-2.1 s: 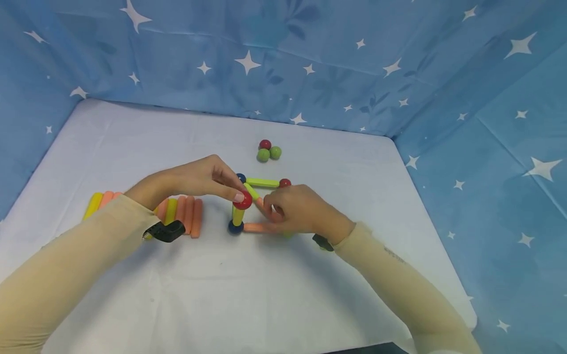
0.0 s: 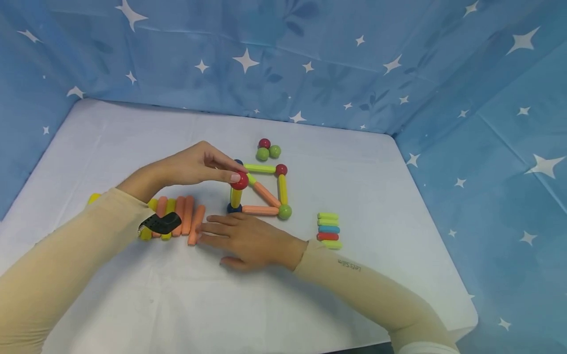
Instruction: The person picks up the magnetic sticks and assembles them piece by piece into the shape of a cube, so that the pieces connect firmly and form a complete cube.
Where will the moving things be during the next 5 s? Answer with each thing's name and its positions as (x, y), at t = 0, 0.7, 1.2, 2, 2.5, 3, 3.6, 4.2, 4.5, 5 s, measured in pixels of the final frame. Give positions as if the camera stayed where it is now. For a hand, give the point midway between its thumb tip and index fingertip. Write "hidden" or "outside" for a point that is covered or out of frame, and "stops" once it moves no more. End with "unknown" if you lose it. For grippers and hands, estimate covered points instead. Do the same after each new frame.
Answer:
long orange magnetic stick: (197, 224) (207, 245) (225, 255) (271, 198) (269, 184) stops
green magnetic ball: (275, 151) (275, 151) (275, 151) (275, 151) (275, 151) (275, 151) (274, 152) (305, 163) (305, 182) (302, 184)
left hand: (243, 175) (244, 175) (247, 176) (246, 176) (252, 180) (256, 188) stops
right hand: (213, 251) (211, 258) (228, 264) (268, 201) (268, 185) (280, 161) (279, 155) (307, 163) (308, 184) (305, 186)

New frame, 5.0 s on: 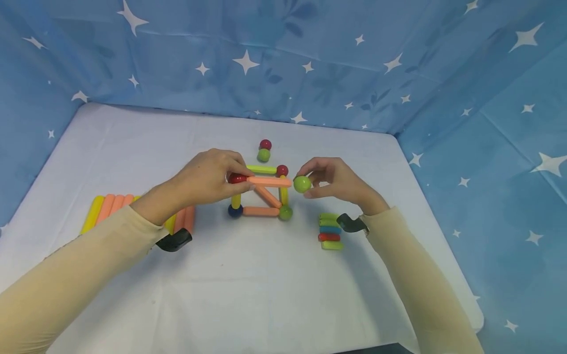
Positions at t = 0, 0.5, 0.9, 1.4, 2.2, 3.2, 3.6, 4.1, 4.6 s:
green magnetic ball: (302, 184) (300, 186) (300, 184) (298, 179) stops
long orange magnetic stick: (190, 218) (190, 218) (190, 218) (190, 218) (190, 218) (208, 242) (225, 253) (274, 217) (291, 196)
right hand: (306, 186) (305, 192) (285, 239) (263, 227) (207, 240) (210, 242) (226, 255) (273, 223) (294, 196)

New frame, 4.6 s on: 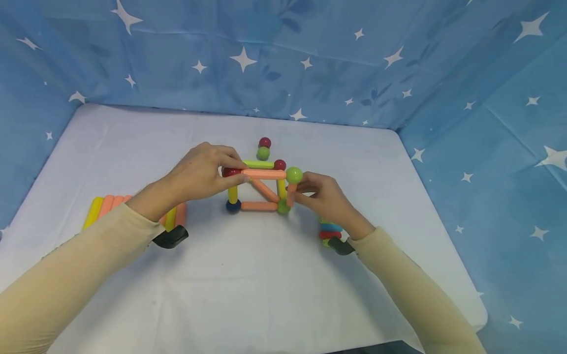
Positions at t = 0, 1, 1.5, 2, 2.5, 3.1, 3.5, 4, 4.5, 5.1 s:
short lime magnetic stick: hidden hidden (329, 214) (326, 211) (321, 200) (266, 220) (247, 203) stops
right hand: (294, 194) (305, 192) (329, 215) (324, 214) (320, 205) (271, 222) (253, 203) (251, 200) (251, 226) (196, 238)

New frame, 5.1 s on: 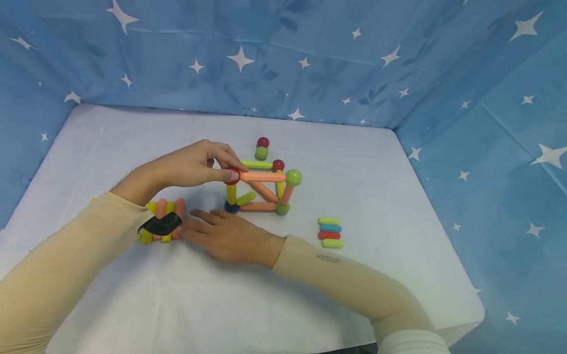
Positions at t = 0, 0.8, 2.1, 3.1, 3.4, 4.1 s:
long orange magnetic stick: (179, 217) hidden (267, 199) (268, 192) stops
right hand: (194, 239) (214, 249) (274, 201) (281, 190) (285, 190) (289, 182)

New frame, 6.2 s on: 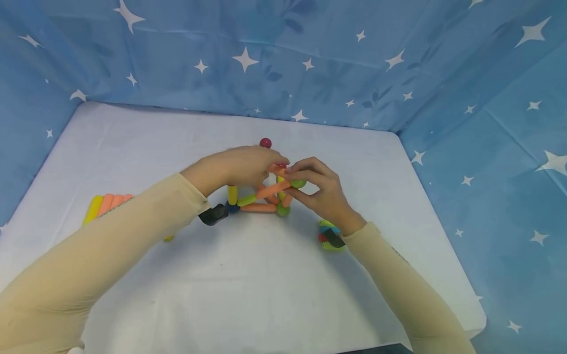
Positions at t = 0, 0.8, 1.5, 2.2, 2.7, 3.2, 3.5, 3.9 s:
long orange magnetic stick: (278, 170) (274, 173) (260, 178) stops
long orange magnetic stick: (273, 189) (273, 189) (266, 192) stops
left hand: (282, 177) (272, 178) (252, 182) (252, 180) (238, 182) (232, 181) (229, 187) (229, 187)
right hand: (290, 186) (291, 181) (282, 186) (282, 187) (280, 185) (279, 184) (277, 186) (282, 189)

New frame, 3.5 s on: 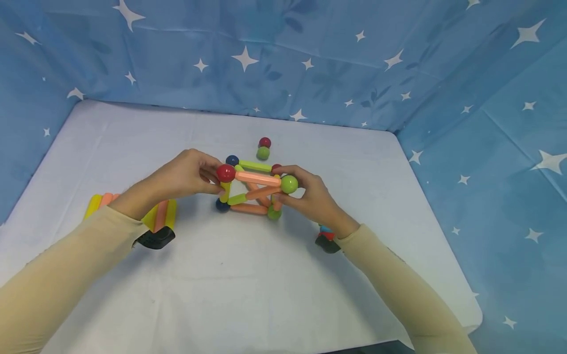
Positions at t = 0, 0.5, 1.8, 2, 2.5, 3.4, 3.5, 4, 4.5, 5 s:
long orange magnetic stick: (258, 178) (258, 178) (258, 177) (258, 177) (259, 177) (258, 177) (259, 177) (248, 174) (241, 171) (241, 171)
green magnetic ball: (289, 184) (289, 183) (289, 183) (289, 182) (290, 182) (289, 182) (289, 182) (277, 186) (269, 186) (261, 194)
long orange magnetic stick: (278, 203) (280, 200) (280, 200) (280, 200) (280, 200) (280, 199) (280, 199) (268, 204) (261, 203) (253, 208)
short lime magnetic stick: (237, 199) (237, 199) (237, 200) (237, 199) (237, 200) (237, 199) (237, 199) (227, 196) (221, 192) (229, 182)
long orange magnetic stick: (262, 192) (262, 192) (263, 192) (263, 191) (263, 191) (263, 191) (263, 190) (251, 191) (244, 189) (244, 188)
row of long magnetic sticks: (133, 211) (133, 211) (126, 219) (136, 218) (162, 227) (182, 238) stops
long yellow magnetic stick: (170, 215) (170, 215) (170, 219) (177, 221) (203, 230) (233, 246) stops
left hand: (229, 187) (230, 186) (139, 203) (152, 209) (181, 222) (212, 205) (223, 185) (226, 166) (223, 159) (230, 154)
right hand: (277, 185) (283, 188) (284, 213) (284, 215) (282, 210) (287, 210) (286, 213) (273, 223) (275, 193) (282, 204)

